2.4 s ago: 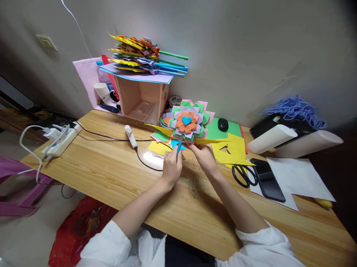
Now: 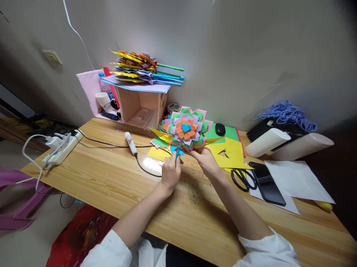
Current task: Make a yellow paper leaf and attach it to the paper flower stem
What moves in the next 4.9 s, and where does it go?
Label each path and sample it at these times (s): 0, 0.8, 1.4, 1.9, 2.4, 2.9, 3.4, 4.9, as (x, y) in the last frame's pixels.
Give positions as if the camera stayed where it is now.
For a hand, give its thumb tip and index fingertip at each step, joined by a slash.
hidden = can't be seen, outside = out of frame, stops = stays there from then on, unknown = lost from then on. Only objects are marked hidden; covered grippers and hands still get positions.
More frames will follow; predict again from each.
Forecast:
left hand: (179, 158)/(181, 155) (184, 161)/(186, 158) (167, 135)/(170, 144) (175, 129)/(172, 139) (170, 125)/(174, 134) (188, 153)/(185, 149) (188, 150)/(185, 146) (187, 153)/(186, 150)
right hand: (186, 148)/(182, 145) (184, 150)/(183, 147) (186, 149)/(184, 147) (187, 150)/(184, 146) (188, 149)/(185, 146) (188, 148)/(185, 144) (187, 147)/(182, 144) (207, 136)/(202, 141)

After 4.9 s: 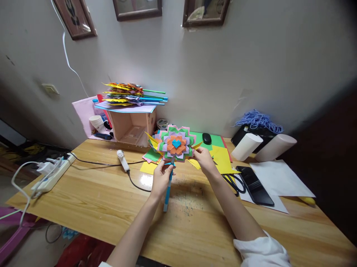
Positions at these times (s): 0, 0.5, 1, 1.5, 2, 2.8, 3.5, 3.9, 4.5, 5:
multicolored paper flower with blue stem: (175, 146) (176, 147) (172, 145) (163, 140) (161, 139) (157, 140) (157, 144) (161, 145) (165, 147) (169, 147)
folded yellow paper leaf: (171, 157) (171, 158) (170, 156) (163, 153) (159, 151) (160, 154) (164, 157) (168, 157) (170, 160) (170, 161)
left hand: (174, 165)/(173, 162) (175, 165)/(174, 161) (173, 165)/(172, 160) (168, 159)/(166, 156) (142, 148)/(145, 146) (140, 153)/(150, 156) (162, 160)/(163, 159) (166, 162)/(167, 161) (170, 165)/(170, 163) (171, 165)/(172, 164)
right hand: (189, 147)/(187, 152) (195, 143)/(192, 149) (190, 146)/(190, 150) (176, 161)/(170, 167) (168, 168)/(167, 172) (166, 171)/(168, 177) (165, 175)/(165, 179) (174, 157)/(170, 160) (177, 156)/(175, 160) (181, 155)/(179, 159)

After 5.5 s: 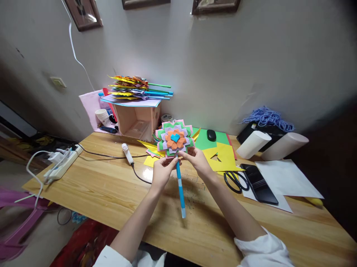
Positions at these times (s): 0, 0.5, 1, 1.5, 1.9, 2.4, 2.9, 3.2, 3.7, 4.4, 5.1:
left hand: (178, 158)/(179, 157) (181, 160)/(181, 157) (158, 145)/(162, 152) (160, 140)/(159, 148) (159, 139)/(159, 147) (167, 151)/(169, 150) (175, 154)/(174, 151) (173, 155)/(172, 151) (177, 155)/(175, 152) (182, 155)/(178, 151) (161, 141)/(161, 143)
right hand: (180, 152)/(178, 149) (179, 156)/(178, 151) (179, 156)/(179, 150) (179, 155)/(179, 149) (177, 158)/(176, 152) (177, 156)/(177, 151) (177, 159)/(175, 153) (186, 150)/(183, 150) (188, 147)/(186, 148) (184, 153)/(182, 147) (184, 154)/(181, 148)

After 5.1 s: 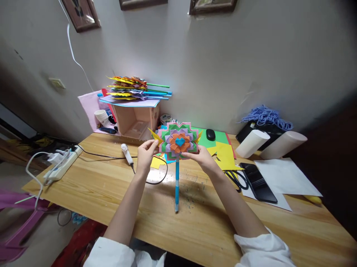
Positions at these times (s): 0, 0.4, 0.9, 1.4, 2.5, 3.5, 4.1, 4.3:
multicolored paper flower with blue stem: (179, 144) (178, 144) (177, 143) (163, 139) (79, 152) (97, 151) stops
folded yellow paper leaf: (176, 154) (176, 155) (175, 153) (168, 152) (82, 169) (92, 171) stops
white hot glue gun: (127, 154) (127, 154) (127, 154) (127, 154) (121, 153) (119, 150) (123, 147) (124, 145)
left hand: (159, 141)/(160, 143) (159, 140)/(158, 145) (179, 165)/(178, 163) (167, 158)/(170, 161) (84, 175)/(84, 176) (92, 177)/(91, 177) stops
right hand: (182, 154)/(179, 148) (182, 154)/(179, 148) (180, 152)/(179, 147) (180, 157)/(178, 148) (124, 159)/(126, 158) (129, 156)/(136, 161) (133, 153)/(137, 159) (134, 152)/(135, 154)

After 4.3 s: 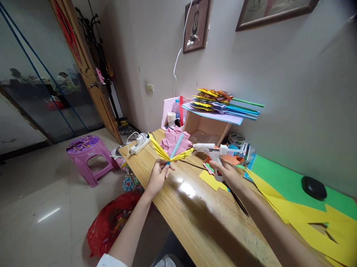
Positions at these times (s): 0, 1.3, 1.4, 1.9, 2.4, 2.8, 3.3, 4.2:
multicolored paper flower with blue stem: (176, 145) (167, 144) (159, 143) (181, 138) (235, 152) (249, 158) stops
folded yellow paper leaf: (170, 159) (162, 157) (155, 157) (177, 159) (225, 173) (239, 178) (241, 179) (241, 180)
white hot glue gun: (213, 151) (219, 147) (213, 150) (189, 160) (192, 158) (195, 156) stops
left hand: (170, 164)/(167, 164) (164, 163)/(160, 162) (159, 163)/(155, 162) (178, 165)/(176, 162) (225, 179)/(219, 177) (243, 185)/(232, 185) (244, 185)/(234, 186) (245, 186)/(236, 186)
right hand: (210, 160)/(207, 161) (211, 158)/(210, 160) (208, 156)/(206, 157) (186, 159)/(188, 158) (274, 168)/(268, 165) (286, 170)/(282, 169) (276, 173)/(273, 170) (280, 171)/(279, 171)

